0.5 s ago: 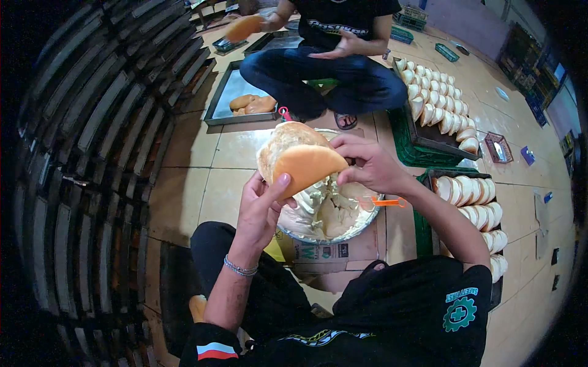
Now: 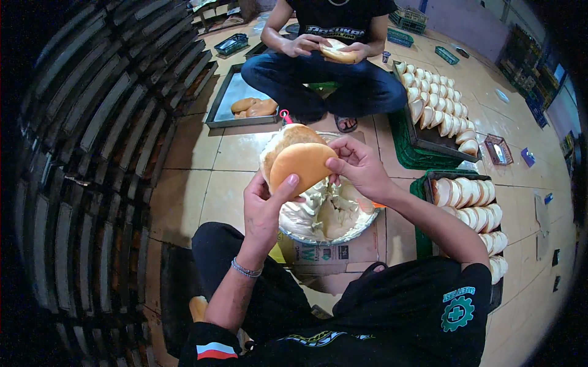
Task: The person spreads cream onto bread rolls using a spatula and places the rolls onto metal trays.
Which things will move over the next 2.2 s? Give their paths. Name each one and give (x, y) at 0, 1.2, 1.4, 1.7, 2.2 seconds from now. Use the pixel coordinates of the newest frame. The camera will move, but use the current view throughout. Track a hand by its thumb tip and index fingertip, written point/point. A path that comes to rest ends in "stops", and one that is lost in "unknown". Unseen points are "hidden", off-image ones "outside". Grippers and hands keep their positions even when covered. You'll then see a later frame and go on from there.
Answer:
split golden bread roll: (297, 161) (288, 167) (254, 166) (251, 168) (254, 172)
orange plastic spatula: (379, 206) (379, 206) (379, 206) (371, 201) (359, 203)
left hand: (293, 177)/(291, 163) (287, 170)/(286, 158) (239, 170)/(245, 160) (226, 177)/(239, 162) (225, 178)/(237, 165)
right hand: (327, 162)/(324, 153) (330, 149)/(326, 149) (374, 194)/(383, 184) (391, 206)/(390, 205) (368, 206)/(370, 212)

